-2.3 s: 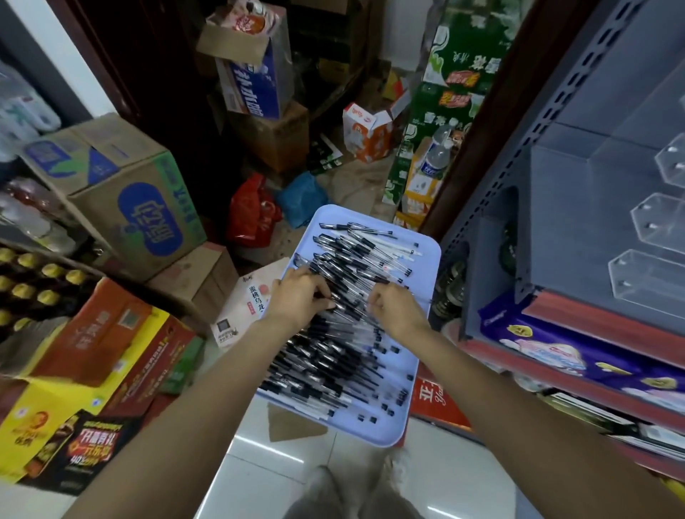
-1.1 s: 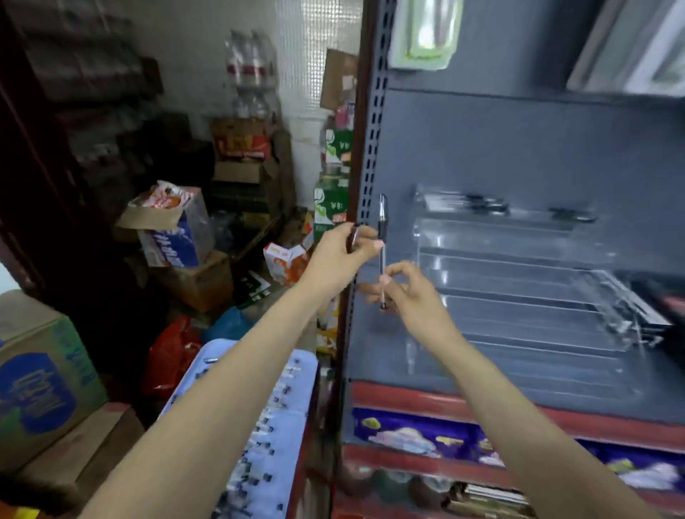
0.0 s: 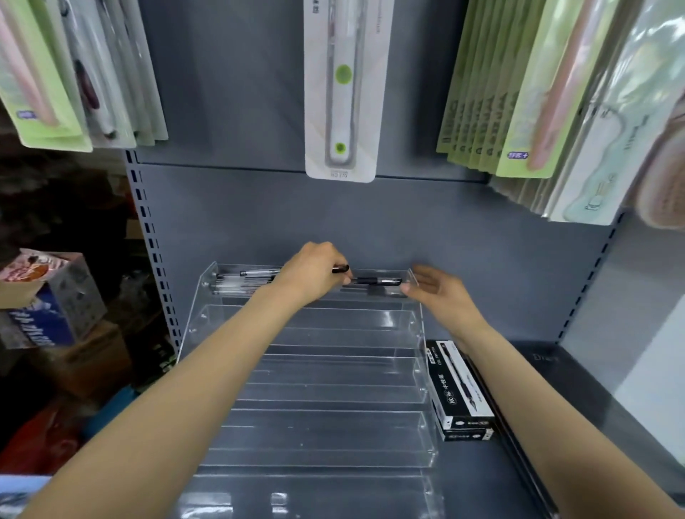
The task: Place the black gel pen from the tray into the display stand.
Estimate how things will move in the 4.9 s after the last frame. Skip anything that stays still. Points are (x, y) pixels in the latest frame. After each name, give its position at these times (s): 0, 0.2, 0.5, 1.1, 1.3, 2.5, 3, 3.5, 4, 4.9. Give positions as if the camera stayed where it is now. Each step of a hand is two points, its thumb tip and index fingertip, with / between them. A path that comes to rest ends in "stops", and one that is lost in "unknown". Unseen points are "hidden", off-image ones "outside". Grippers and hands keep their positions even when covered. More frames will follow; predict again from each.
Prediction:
black gel pen: (294, 272) (300, 269) (302, 274) (303, 275) (346, 273) (359, 283) (336, 283) (336, 285) hidden hidden
left hand: (346, 277)/(350, 278) (354, 277)/(350, 282) (354, 278)/(353, 282) (349, 271)/(345, 277) (364, 273)/(362, 270) (318, 266)/(328, 268) (286, 279)/(310, 279) (286, 287)/(312, 285) (165, 334)/(176, 327) outside
right hand: (399, 288)/(411, 266) (403, 290)/(411, 268) (403, 288)/(409, 267) (404, 288)/(413, 265) (390, 261)/(387, 262) (395, 286)/(392, 264) (373, 289)/(372, 288) (370, 289)/(368, 286) (194, 341)/(190, 333) outside

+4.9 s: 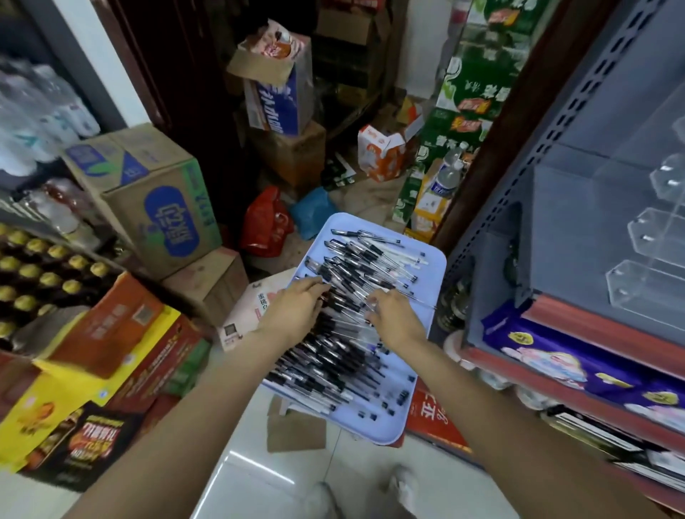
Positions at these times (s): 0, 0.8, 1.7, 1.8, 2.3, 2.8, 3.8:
black gel pen: hidden (353, 297) (603, 159) outside outside outside hidden
black gel pen: hidden (337, 287) (560, 124) (631, 117) outside outside outside
left hand: (319, 295)/(331, 277) (338, 295)/(336, 295) (581, 109)/(582, 136) outside outside outside outside
right hand: (369, 309)/(368, 301) (360, 315)/(377, 307) (598, 153)/(592, 162) outside outside outside outside

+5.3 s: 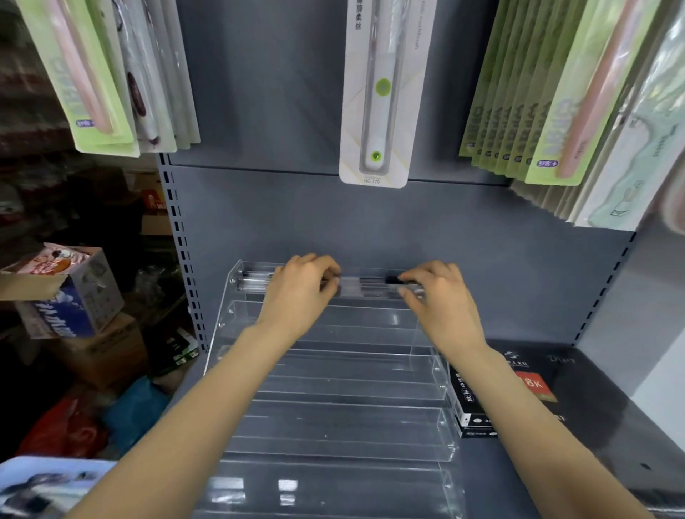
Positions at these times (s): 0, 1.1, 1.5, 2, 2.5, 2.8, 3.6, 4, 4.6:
black gel pen: hidden hidden outside outside (121, 384) (256, 322) (280, 310) (283, 316) (282, 318)
black gel pen: hidden hidden hidden outside (118, 381) (249, 317) (244, 276) (263, 285) (380, 277)
left hand: (335, 275)/(338, 269) outside outside outside (121, 408)/(89, 430) (244, 333)/(224, 346) (222, 282)/(242, 273) (243, 288)/(254, 282) (363, 270)/(371, 270)
right hand: (403, 285)/(400, 274) outside outside outside (133, 371)/(150, 341) (275, 332)/(277, 323) (317, 302)/(318, 301) (322, 308)/(324, 307) (428, 293)/(446, 268)

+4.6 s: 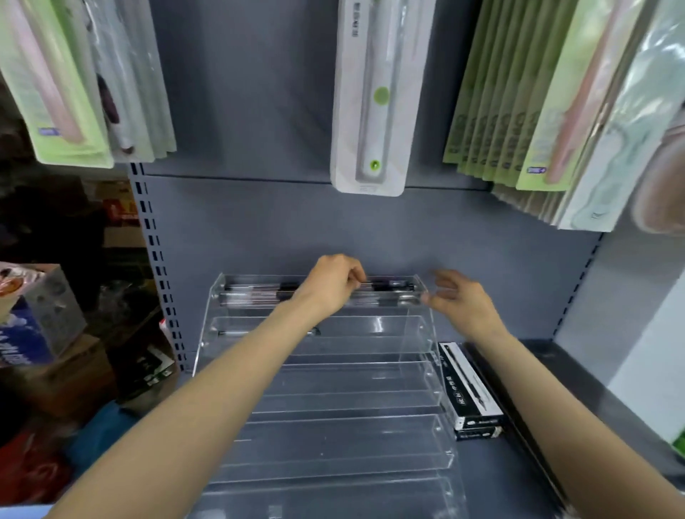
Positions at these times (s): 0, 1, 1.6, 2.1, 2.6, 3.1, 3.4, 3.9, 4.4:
left hand: (352, 279)/(360, 278) (346, 278)/(358, 274) (354, 276)/(363, 274) (338, 279)/(359, 280) (304, 294)/(310, 289) outside outside outside outside
right hand: (418, 298)/(433, 273) (401, 296)/(406, 276) (402, 300)/(410, 286) (406, 296)/(405, 281) (354, 304)/(346, 294) outside outside outside outside

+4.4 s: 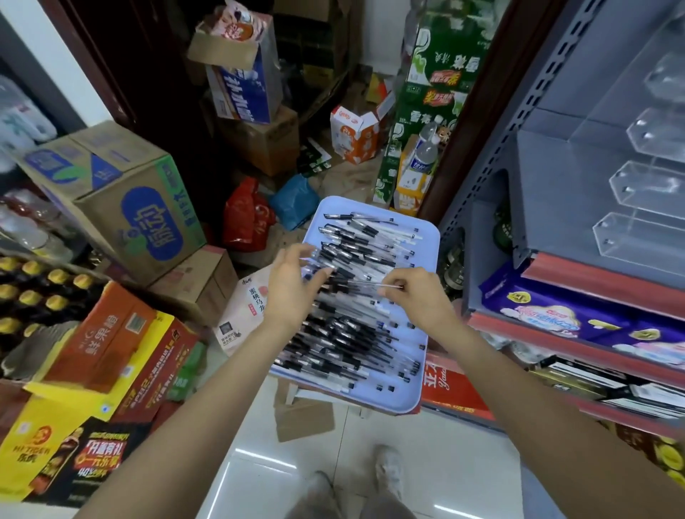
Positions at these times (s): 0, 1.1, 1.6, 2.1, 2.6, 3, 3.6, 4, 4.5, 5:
black gel pen: (362, 284) outside outside outside hidden hidden hidden hidden hidden hidden
black gel pen: (324, 269) outside outside outside outside outside hidden hidden hidden hidden
left hand: (326, 265)/(311, 247) outside outside outside outside/(681, 49) outside (615, 107)/(605, 105) (343, 255)/(345, 255) (312, 303)/(315, 274) (307, 296)/(313, 275)
right hand: (379, 286)/(379, 291) outside outside outside outside outside (684, 118)/(657, 118) (403, 265)/(392, 256) (369, 291)/(363, 275) (366, 287)/(367, 290)

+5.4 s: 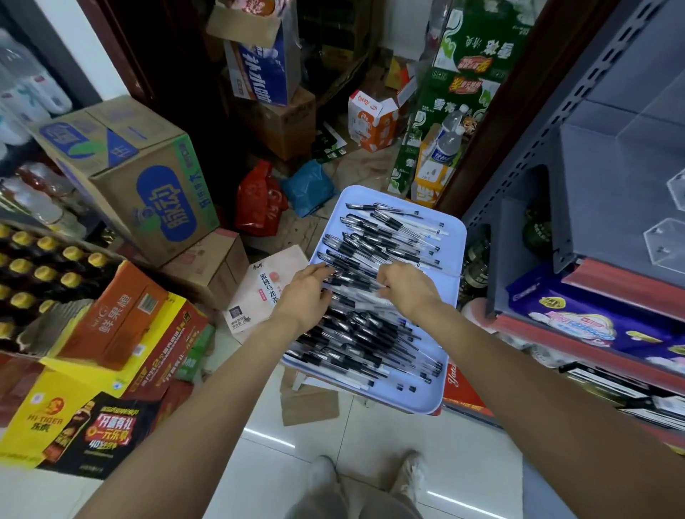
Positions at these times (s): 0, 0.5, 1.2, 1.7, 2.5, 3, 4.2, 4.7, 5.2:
black gel pen: (355, 292) (408, 205) outside outside outside hidden hidden hidden hidden
black gel pen: hidden (394, 189) outside outside outside outside hidden hidden hidden
left hand: (326, 288)/(331, 264) (429, 209)/(415, 231) outside outside outside outside (382, 260)/(382, 258) (350, 260)/(359, 235) (376, 247)/(369, 237)
right hand: (382, 287)/(386, 283) (420, 238)/(420, 238) outside outside outside outside (421, 262)/(412, 246) (411, 260)/(404, 246) (414, 254)/(412, 258)

